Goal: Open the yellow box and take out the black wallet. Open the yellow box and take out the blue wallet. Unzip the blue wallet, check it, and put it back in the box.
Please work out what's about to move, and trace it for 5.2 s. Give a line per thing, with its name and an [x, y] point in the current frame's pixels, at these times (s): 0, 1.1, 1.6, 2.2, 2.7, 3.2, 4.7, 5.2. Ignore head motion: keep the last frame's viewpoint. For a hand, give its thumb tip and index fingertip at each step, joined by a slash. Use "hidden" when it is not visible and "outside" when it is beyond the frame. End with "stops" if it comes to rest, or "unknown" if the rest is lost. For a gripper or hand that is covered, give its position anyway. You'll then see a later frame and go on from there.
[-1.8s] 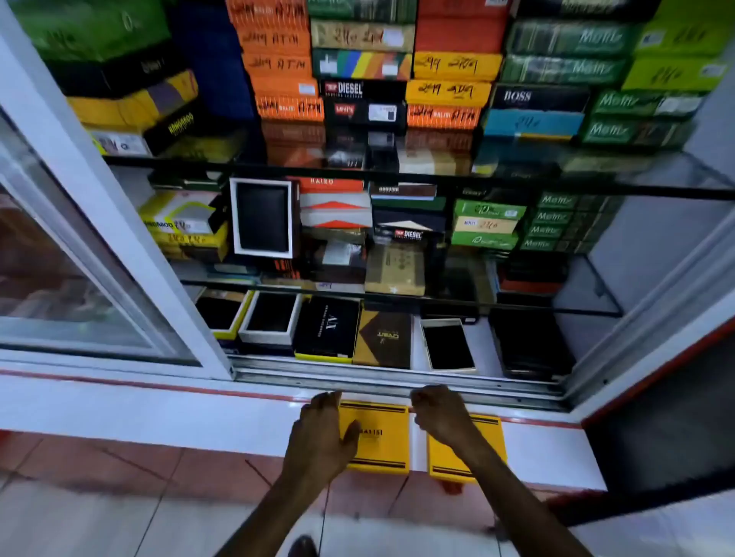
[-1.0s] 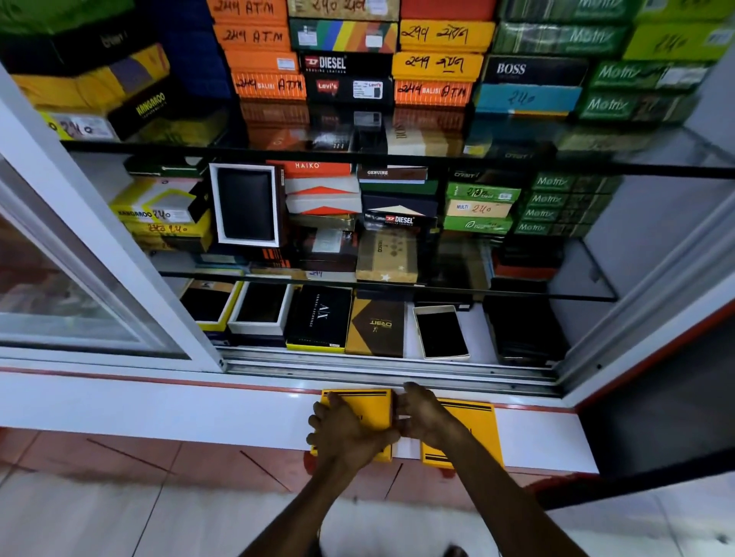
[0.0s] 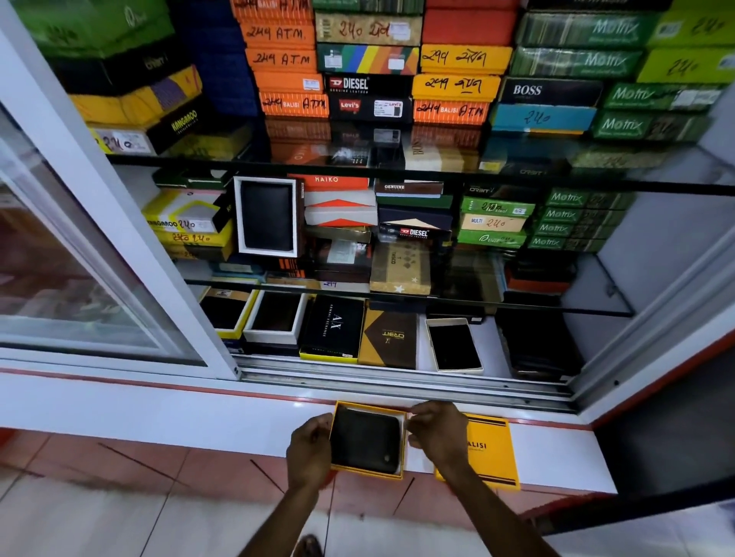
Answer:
blue zip wallet: hidden hidden [486, 450] [472, 448] [461, 401] [441, 389] [433, 343] [480, 395]
yellow box base: hidden [500, 462] [489, 449] [480, 451] [493, 454] stops
yellow box lid: [477, 450] [478, 437] [444, 442] hidden hidden hidden hidden hidden
left hand: [326, 429]/[344, 419] [526, 440]/[459, 421] [424, 438]/[427, 425] [447, 432]/[460, 436] [453, 377]/[459, 370] [438, 352]/[446, 350] [419, 315]/[423, 307] [468, 348]/[469, 357]
right hand: [409, 432]/[410, 423] [518, 442]/[509, 447] [530, 449]/[528, 439] [478, 425]/[501, 426] [499, 365]/[494, 350] [477, 352]/[471, 346] [505, 324]/[502, 319] [446, 314]/[439, 311]

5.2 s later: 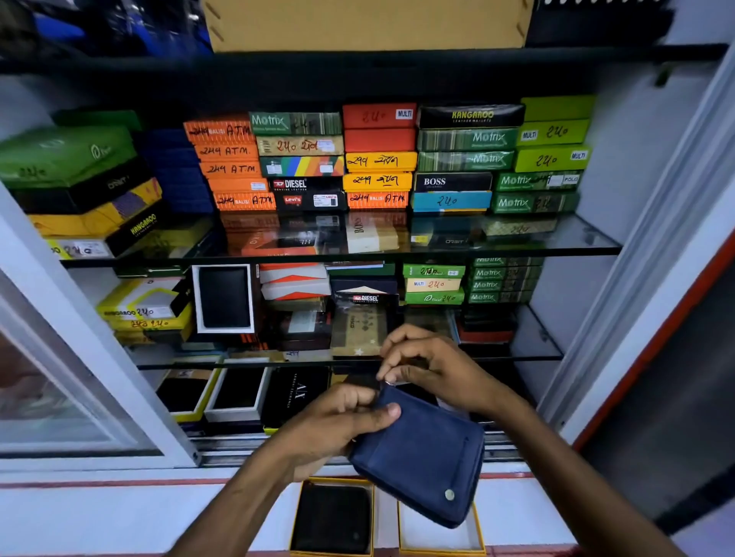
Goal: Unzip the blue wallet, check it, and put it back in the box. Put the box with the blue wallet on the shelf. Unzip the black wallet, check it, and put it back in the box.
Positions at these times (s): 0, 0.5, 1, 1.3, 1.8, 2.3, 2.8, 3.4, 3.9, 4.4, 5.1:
black zip wallet: [333, 519] [333, 519] [333, 519] [333, 519] [333, 519] [333, 519] [333, 519] [334, 515] [326, 486] [325, 459] [315, 383]
blue zip wallet: [418, 455] [418, 416] [439, 480] [439, 513] [442, 444] [431, 296] stops
yellow box base: [440, 523] [440, 523] [440, 523] [442, 512] [445, 443] [432, 294] stops
left hand: [401, 410]/[408, 417] [393, 434]/[393, 416] [419, 472]/[405, 457] [423, 501]/[413, 510] [405, 434]/[398, 414] [405, 299]/[393, 271] [376, 334]/[367, 302] [325, 554]/[314, 496] [320, 476]/[315, 474] [323, 432]/[326, 421] [290, 384]/[303, 381]
right hand: [384, 378]/[378, 375] [458, 434]/[457, 409] [473, 490]/[471, 476] [468, 507]/[468, 508] [481, 440]/[487, 428] [462, 299]/[468, 283] [455, 327]/[462, 305] [347, 504]/[364, 480] [350, 481]/[365, 471] [338, 410]/[323, 396] [367, 390]/[375, 401]

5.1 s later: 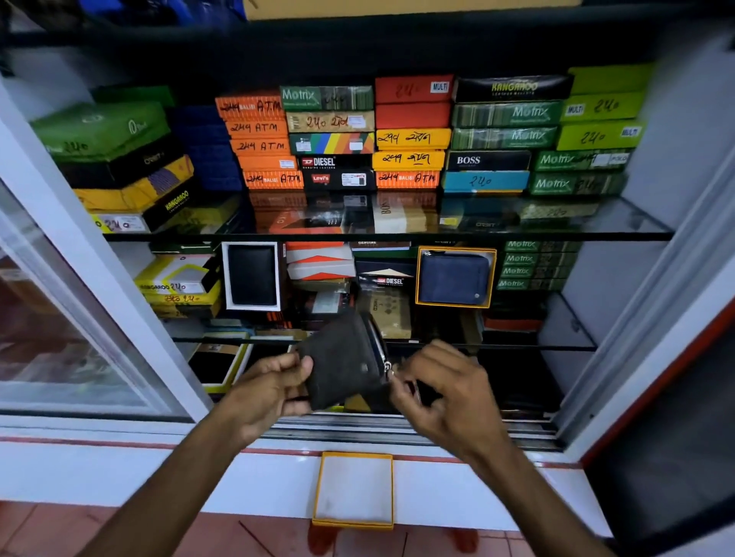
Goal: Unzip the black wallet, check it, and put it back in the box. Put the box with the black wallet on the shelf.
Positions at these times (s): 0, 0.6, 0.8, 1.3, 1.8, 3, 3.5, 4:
black zip wallet: [342, 361] [346, 333] [348, 356] [398, 412] [370, 374] [354, 487] [351, 368] [362, 273]
yellow box base: [354, 489] [354, 489] [354, 489] [354, 489] [354, 489] [355, 487] [352, 368] [362, 274]
left hand: [316, 361]/[328, 359] [333, 352]/[350, 349] [319, 363]/[335, 348] [368, 382]/[382, 380] [334, 393]/[338, 364] [331, 475]/[323, 477] [316, 362]/[308, 348] [348, 281]/[330, 260]
right hand: [393, 370]/[401, 382] [371, 382]/[372, 379] [407, 353]/[404, 352] [366, 343]/[362, 339] [413, 390]/[416, 364] [382, 480]/[382, 474] [395, 364]/[400, 351] [385, 283]/[397, 259]

